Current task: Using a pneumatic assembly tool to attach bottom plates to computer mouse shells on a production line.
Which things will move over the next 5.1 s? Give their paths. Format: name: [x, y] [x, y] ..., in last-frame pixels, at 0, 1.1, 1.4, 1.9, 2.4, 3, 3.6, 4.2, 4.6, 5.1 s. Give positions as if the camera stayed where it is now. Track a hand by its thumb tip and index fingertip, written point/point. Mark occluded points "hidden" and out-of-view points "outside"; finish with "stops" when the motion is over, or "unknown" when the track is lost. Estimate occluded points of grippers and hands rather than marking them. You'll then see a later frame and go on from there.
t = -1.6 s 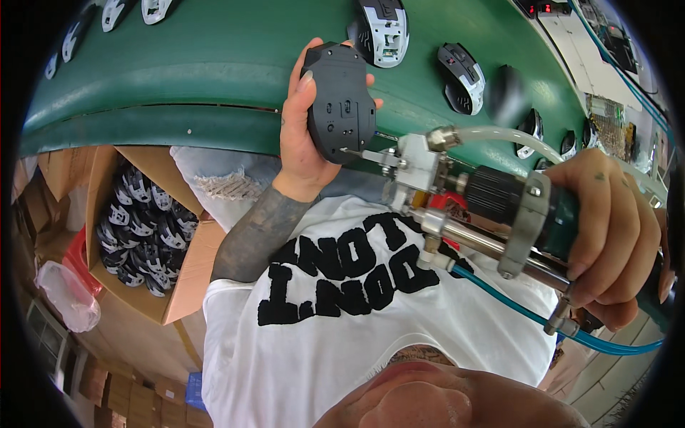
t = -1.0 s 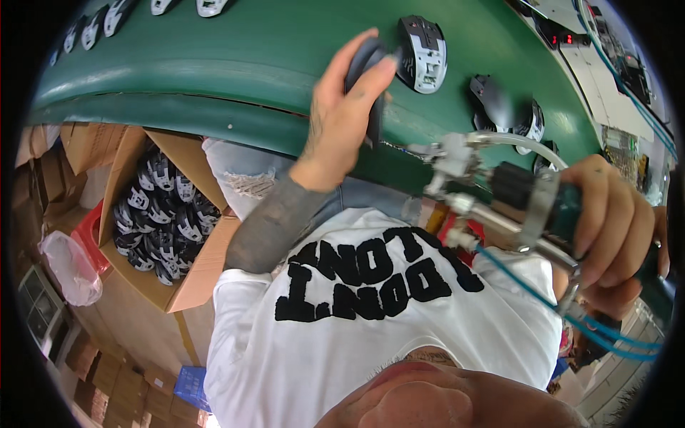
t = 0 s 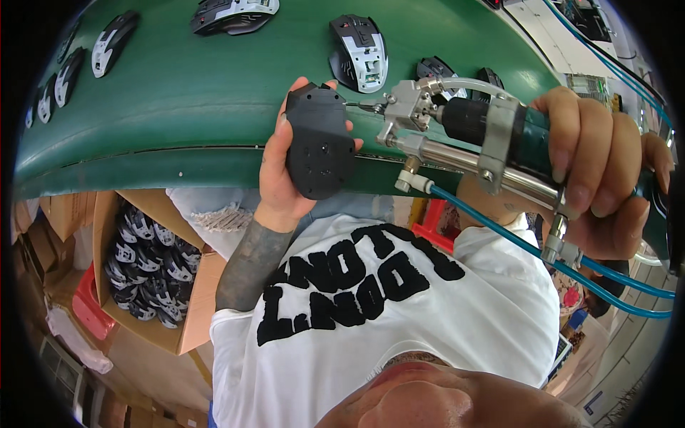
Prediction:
pneumatic screwdriver with blue hoses: [501, 131] [503, 131] [503, 127] [540, 209] [538, 230] [487, 198] [476, 202] [537, 213] [499, 209] [515, 198]
black and silver mouse: [319, 140] [334, 141] [339, 141] [322, 132] [322, 132] [321, 132] [315, 135] [321, 131] [340, 129] [354, 111]
left hand: [278, 120]/[305, 81] [305, 109]/[327, 80] [310, 111]/[331, 81] [275, 105]/[307, 72] unknown
right hand: [631, 232]/[653, 206] [636, 227]/[656, 200] [633, 227]/[656, 199] [633, 302]/[649, 272] [630, 314]/[647, 290] [593, 297]/[632, 260] [592, 304]/[644, 258] [631, 297]/[649, 273] [605, 300]/[630, 268] [612, 285]/[648, 250]

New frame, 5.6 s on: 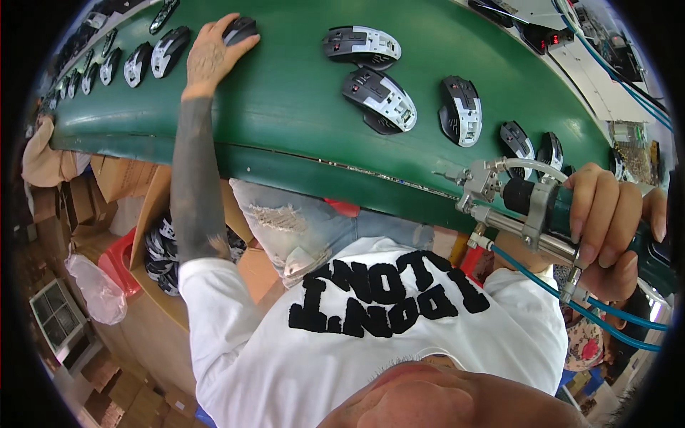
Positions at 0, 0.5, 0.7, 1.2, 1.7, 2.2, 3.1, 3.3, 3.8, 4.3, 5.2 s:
pneumatic screwdriver with blue hoses: [538, 207] [519, 180] [507, 174] [495, 165] [532, 191] [515, 175] [464, 208] [487, 215] [494, 223] [500, 230] [505, 208]
black and silver mouse: [240, 31] [381, 168] [382, 169] [377, 171] [386, 170] [392, 175] [353, 150] [357, 149] [367, 152] [372, 151] [285, 39]
black and silver mouse: [169, 51] [169, 51] [169, 51] [169, 51] [169, 51] [169, 51] [169, 51] [169, 51] [169, 51] [169, 51] [200, 38]
left hand: [254, 38]/[234, 14] [357, 153]/[378, 117] [356, 153]/[380, 119] [349, 149]/[376, 119] [368, 144]/[390, 120] [377, 149]/[400, 125] [331, 134]/[342, 97] [330, 132]/[342, 98] [352, 131]/[355, 98] [355, 131]/[359, 98] [211, 42]/[194, 25]
right hand: [622, 274]/[652, 233] [618, 260]/[645, 225] [610, 252]/[634, 217] [603, 240]/[624, 197] [629, 277]/[625, 257] [615, 256]/[630, 237] [559, 298]/[593, 262] [587, 298]/[618, 268] [593, 307]/[623, 271] [594, 315]/[621, 282] [591, 275]/[644, 225]

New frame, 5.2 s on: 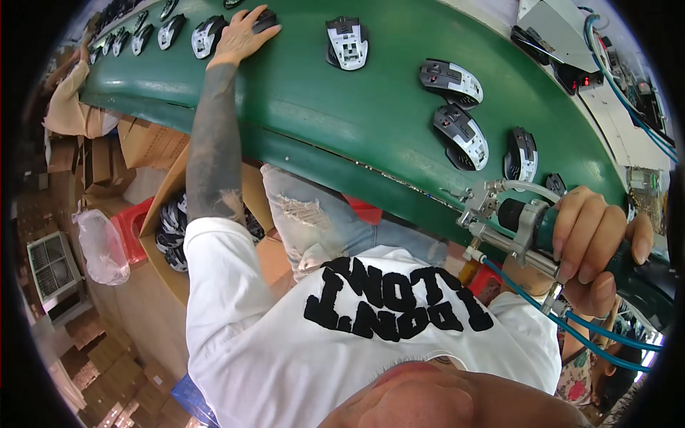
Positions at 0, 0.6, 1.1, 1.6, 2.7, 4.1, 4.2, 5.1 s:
pneumatic screwdriver with blue hoses: [529, 225] [537, 203] [527, 184] [545, 167] [523, 175] [503, 155] [503, 156] [532, 175]
black and silver mouse: [262, 21] [369, 135] [280, 73] [280, 73] [339, 104] [393, 160] [392, 160] [406, 162]
left hand: [271, 28]/[257, 8] [356, 116]/[372, 91] [293, 17]/outside [207, 8]/[192, 2] [331, 82]/[344, 66] [368, 140]/[395, 110] [368, 139]/[395, 110] [385, 138]/[413, 118]
right hand: [596, 293]/[644, 250] [623, 285]/[655, 245] [611, 254]/[638, 199] [620, 225]/[641, 178] [625, 237]/[655, 188] [606, 251]/[615, 215] [605, 252]/[612, 217] [611, 267]/[606, 244]

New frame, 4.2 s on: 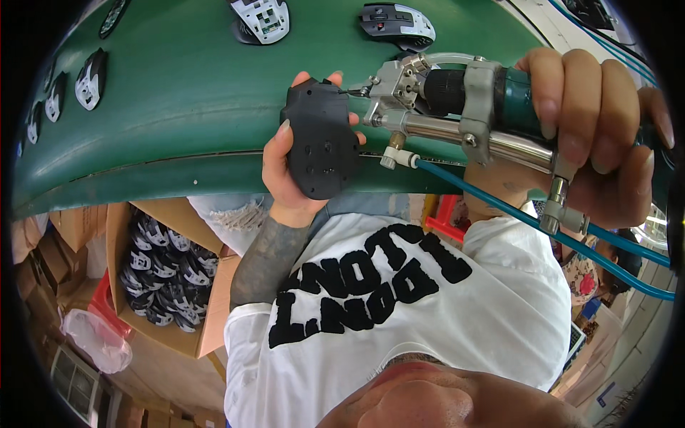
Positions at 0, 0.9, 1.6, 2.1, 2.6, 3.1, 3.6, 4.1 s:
pneumatic screwdriver with blue hoses: [482, 102] [517, 115] [563, 187] [502, 198] [517, 200] [495, 208] [537, 198] [586, 180]
black and silver mouse: [320, 139] [336, 137] [320, 124] [321, 128] [328, 125] [330, 124] [370, 99] [393, 83]
left hand: [279, 125]/[302, 71] [301, 114]/[327, 73] [271, 113]/[294, 66] [277, 119]/[297, 68] [290, 113]/[303, 65] [299, 112]/[304, 65] [392, 113]/[359, 60] [161, 231]/[152, 245]
right hand: [634, 226]/[649, 196] [632, 226]/[626, 201] [657, 274]/[650, 251] [607, 296]/[648, 267] [616, 306]/[642, 284] [608, 317]/[640, 293] [620, 263]/[642, 208] [637, 218]/[652, 161]

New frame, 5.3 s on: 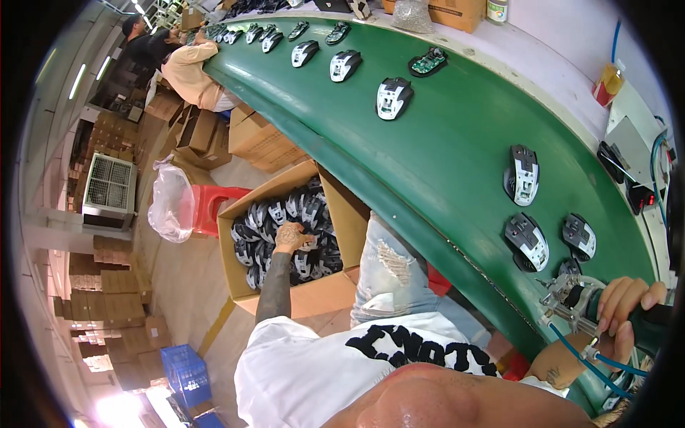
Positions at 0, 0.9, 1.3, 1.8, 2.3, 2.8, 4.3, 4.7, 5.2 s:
pneumatic screwdriver with blue hoses: [594, 305] [589, 296] [597, 287] [614, 278] [599, 272] [582, 292] [582, 287] [574, 280] [585, 331]
black and silver mouse shell: [303, 240] [420, 162] [446, 94] [432, 58] [458, 122] [482, 241] [495, 265] [491, 267] [478, 231]
mouse bottom plate with circuit board: [428, 62] [428, 62] [428, 62] [444, 100] [462, 160] [476, 244] [490, 270] [488, 271] [475, 235]
left hand: [312, 239]/[300, 230] [402, 167]/[389, 145] [456, 113]/[440, 72] [444, 69]/[426, 43] [494, 90]/[477, 69] [477, 211]/[499, 201] [496, 237]/[515, 230] [492, 238]/[514, 232] [472, 216]/[478, 188]
right hand: [619, 331]/[641, 299] [617, 331]/[646, 290] [609, 333]/[647, 290] [617, 329]/[651, 287] [616, 323]/[645, 279] [627, 359]/[646, 325] [620, 364]/[624, 343] [620, 353]/[623, 333] unknown

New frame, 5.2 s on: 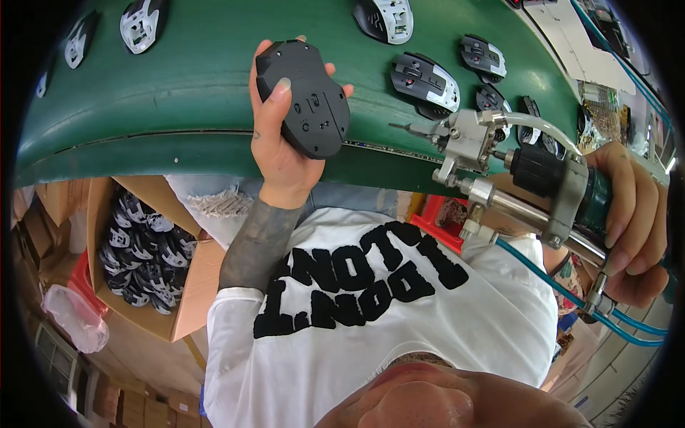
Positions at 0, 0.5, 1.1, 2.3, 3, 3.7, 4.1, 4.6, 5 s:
pneumatic screwdriver with blue hoses: [562, 190] [539, 194] [474, 180] [560, 198] [550, 204] [551, 188] [530, 186] [509, 194] [524, 185]
black and silver mouse shell: [304, 98] [303, 104] [307, 101] [279, 67] [270, 86] [294, 81] [301, 88] [332, 97] [353, 90]
mouse bottom plate with circuit board: [306, 101] [304, 106] [308, 102] hidden hidden hidden [305, 90] [337, 99] [359, 93]
left hand: [279, 86]/[272, 41] [271, 90]/[277, 46] [271, 85]/[283, 43] [312, 86]/[294, 29] [360, 149]/[367, 137] [336, 101]/[323, 46] [273, 60]/[281, 32] [297, 65]/[317, 37] [338, 53]/[350, 29]

